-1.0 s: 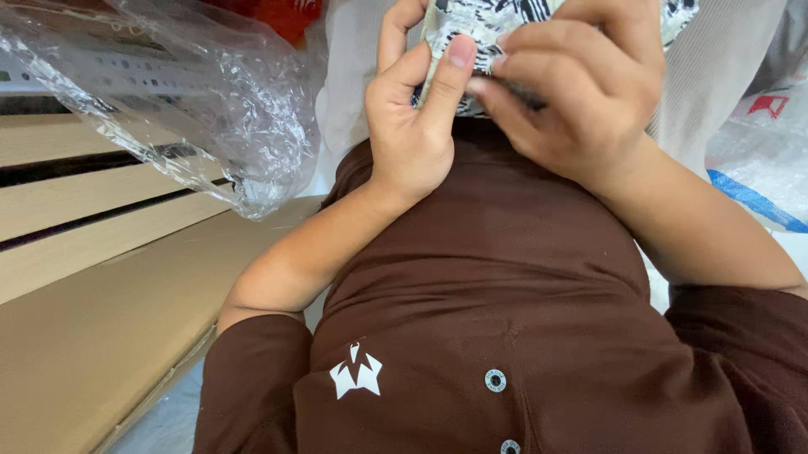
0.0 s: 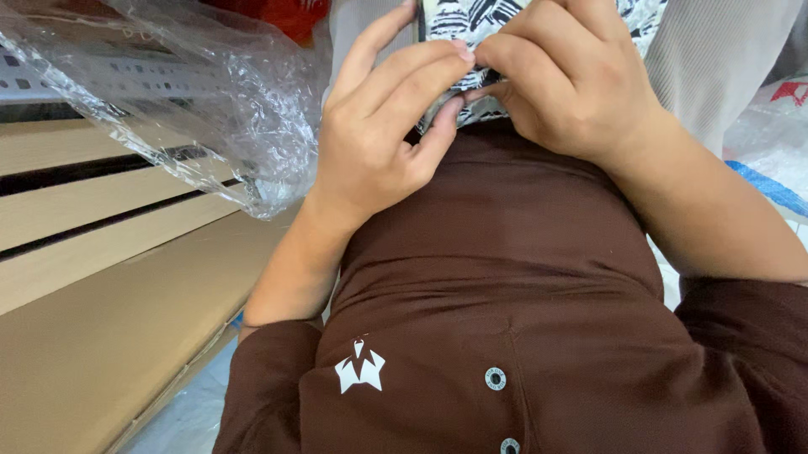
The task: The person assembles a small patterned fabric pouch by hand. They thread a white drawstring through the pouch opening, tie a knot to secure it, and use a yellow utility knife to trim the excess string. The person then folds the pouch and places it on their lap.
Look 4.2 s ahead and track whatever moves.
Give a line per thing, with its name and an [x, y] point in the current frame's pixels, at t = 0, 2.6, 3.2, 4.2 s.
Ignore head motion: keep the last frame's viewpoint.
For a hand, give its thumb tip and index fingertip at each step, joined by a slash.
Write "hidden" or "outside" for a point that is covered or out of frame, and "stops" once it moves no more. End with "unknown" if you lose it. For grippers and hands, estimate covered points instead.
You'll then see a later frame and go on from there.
black-and-white patterned fabric pouch: [505, 32] [481, 47] [492, 58] [512, 48]
left hand: [451, 97]/[464, 58] [458, 56]/outside [471, 82]/[460, 43] [475, 82]/[471, 71]
right hand: [498, 77]/[497, 49] [489, 19]/[480, 15] [541, 61]/[515, 61] [537, 75]/[529, 79]

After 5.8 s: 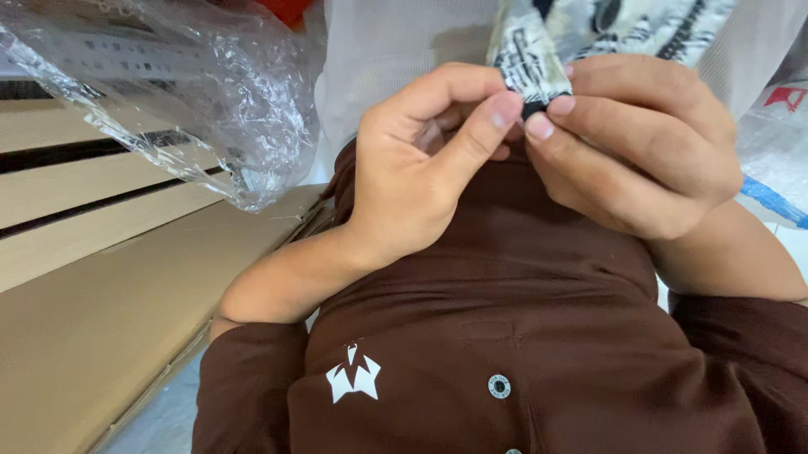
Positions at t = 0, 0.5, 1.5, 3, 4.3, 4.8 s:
black-and-white patterned fabric pouch: [581, 28] [533, 52] [499, 64] outside [437, 46] [442, 45]
left hand: [505, 106]/[512, 102] [483, 120]/[487, 111] [485, 124]/[481, 129] [468, 89]/[476, 83] [485, 114]/[478, 116] [491, 111]/[483, 107]
right hand: [525, 113]/[536, 118] [554, 124]/[562, 89] [537, 110]/[528, 115] outside [583, 141]/[533, 176] [570, 138]/[542, 178]

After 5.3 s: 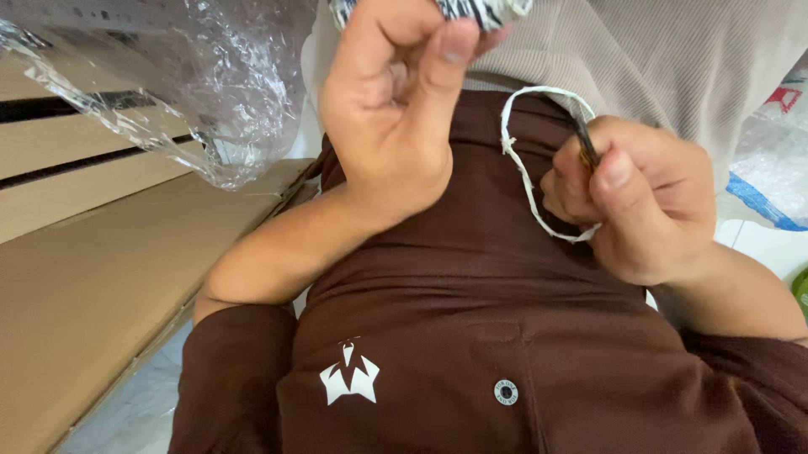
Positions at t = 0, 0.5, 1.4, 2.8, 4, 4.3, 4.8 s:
black-and-white patterned fabric pouch: [467, 8] [474, 20] [482, 15] [505, 18] [500, 28] [500, 28] [527, 21]
yellow thread snips with white string loop: [587, 149] [567, 135] [577, 131] [582, 141] [571, 147] [567, 147] [584, 137]
left hand: [476, 57]/[479, 61] [496, 90]/[496, 87] [509, 88]/[511, 86] [498, 70]/[509, 64] [524, 119]/[523, 102] [521, 123]/[516, 108] [543, 114]/[542, 118]
right hand: [612, 159]/[574, 194] [604, 140]/[544, 171] [622, 127]/[554, 164] [610, 152]/[575, 192] [601, 159]/[552, 174] [595, 158]/[554, 176] [618, 153]/[561, 168]

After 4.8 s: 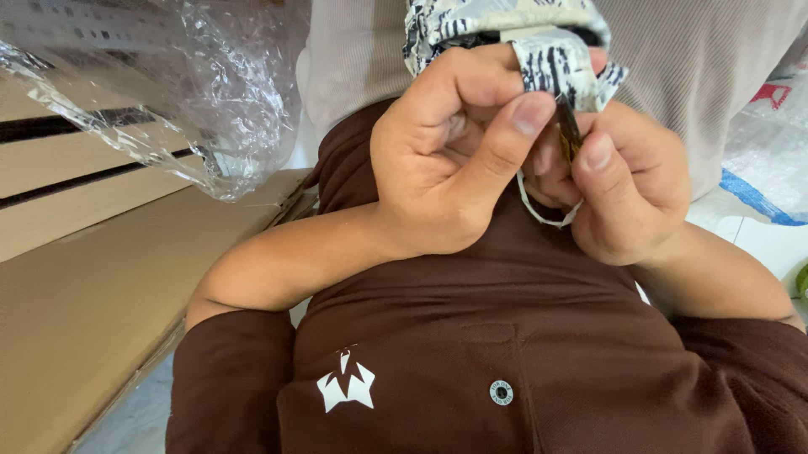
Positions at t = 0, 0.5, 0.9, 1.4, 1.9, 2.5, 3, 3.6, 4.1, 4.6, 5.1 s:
black-and-white patterned fabric pouch: [508, 28] [506, 22] [508, 21] [509, 23] [526, 18] [521, 26] [534, 33] [513, 32] [507, 29] stops
yellow thread snips with white string loop: [571, 139] [568, 142] [568, 142] [571, 136] [569, 130] [698, 127] [667, 91] [621, 178] [581, 143] [575, 137] [570, 133]
left hand: [527, 118]/[527, 121] [532, 114]/[527, 115] [533, 114]/[534, 113] [538, 115]/[529, 119] [550, 104]/[552, 97] [543, 115]/[556, 102] [543, 115]/[542, 127] [536, 110]/[529, 109] [540, 107]/[534, 99] stops
right hand: [603, 153]/[551, 170] [605, 148]/[550, 167] [602, 143]/[549, 162] [599, 148]/[555, 173] [600, 141]/[560, 180] [685, 163]/[632, 103] [625, 98]/[602, 90] [665, 173]/[581, 157] [618, 133]/[556, 166] [609, 127]/[558, 167] [599, 128]/[562, 175]

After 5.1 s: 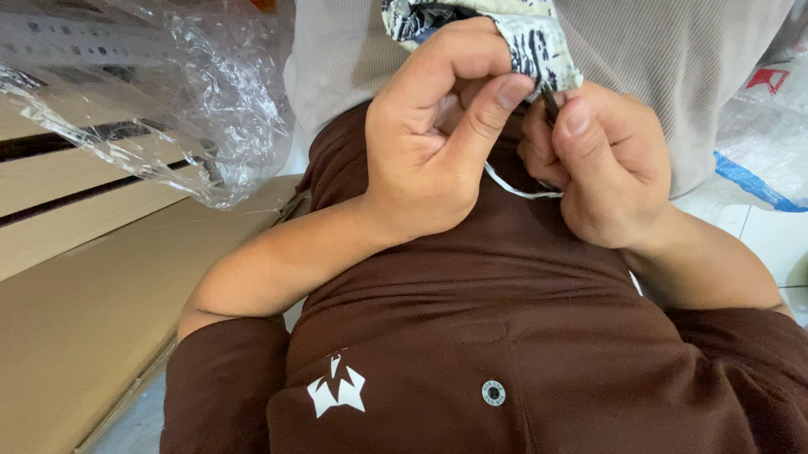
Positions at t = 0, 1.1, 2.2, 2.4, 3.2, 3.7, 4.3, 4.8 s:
black-and-white patterned fabric pouch: [486, 13] [487, 13] [505, 6] [513, 11] [491, 1] [498, 6] [491, 6] [490, 8]
yellow thread snips with white string loop: [554, 121] [548, 118] [549, 109] [562, 123] [569, 118] [552, 107] stops
left hand: [518, 92]/[511, 87] [507, 89]/[499, 84] [522, 80]/[523, 69] [527, 97]/[528, 74] [506, 58]/[494, 58] [513, 71]/[509, 62] [515, 72]/[509, 64] [512, 72]/[503, 70]
right hand: [582, 114]/[550, 165] [579, 109]/[537, 160] [579, 107]/[546, 159] [591, 107]/[554, 164] [600, 104]/[558, 162] [583, 89]/[537, 145] [578, 96]/[543, 153] [581, 102]/[554, 166]

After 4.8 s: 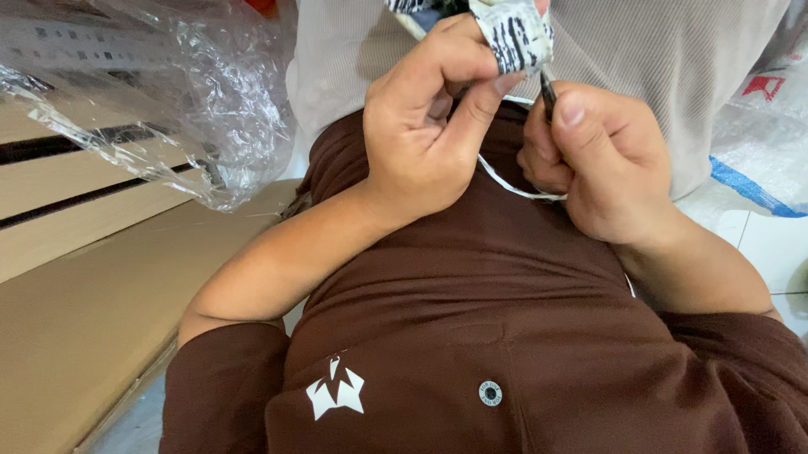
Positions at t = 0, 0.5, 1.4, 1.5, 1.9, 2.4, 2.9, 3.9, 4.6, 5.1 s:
black-and-white patterned fabric pouch: [486, 13] [488, 12] [494, 12] [496, 12] [491, 11] [496, 10] [494, 8] [509, 18] [580, 0] outside
yellow thread snips with white string loop: [550, 107] [547, 117] [546, 113] [544, 109] [542, 108] [543, 107] [579, 134] [609, 64] outside hidden
left hand: [508, 75]/[499, 73] [509, 78]/[501, 73] [495, 66]/[483, 66] [498, 70]/[487, 70] [509, 80]/[502, 71] [515, 79]/[500, 78] [492, 60]/[479, 54] [518, 85]/[518, 105] [548, 91]/outside unknown
right hand: [578, 104]/[552, 169] [573, 97]/[538, 155] [575, 100]/[539, 153] [573, 95]/[533, 149] [573, 95]/[539, 155] [572, 101]/[550, 161] [607, 130]/[565, 170] [572, 77]/[557, 71] [669, 23]/[661, 18] outside

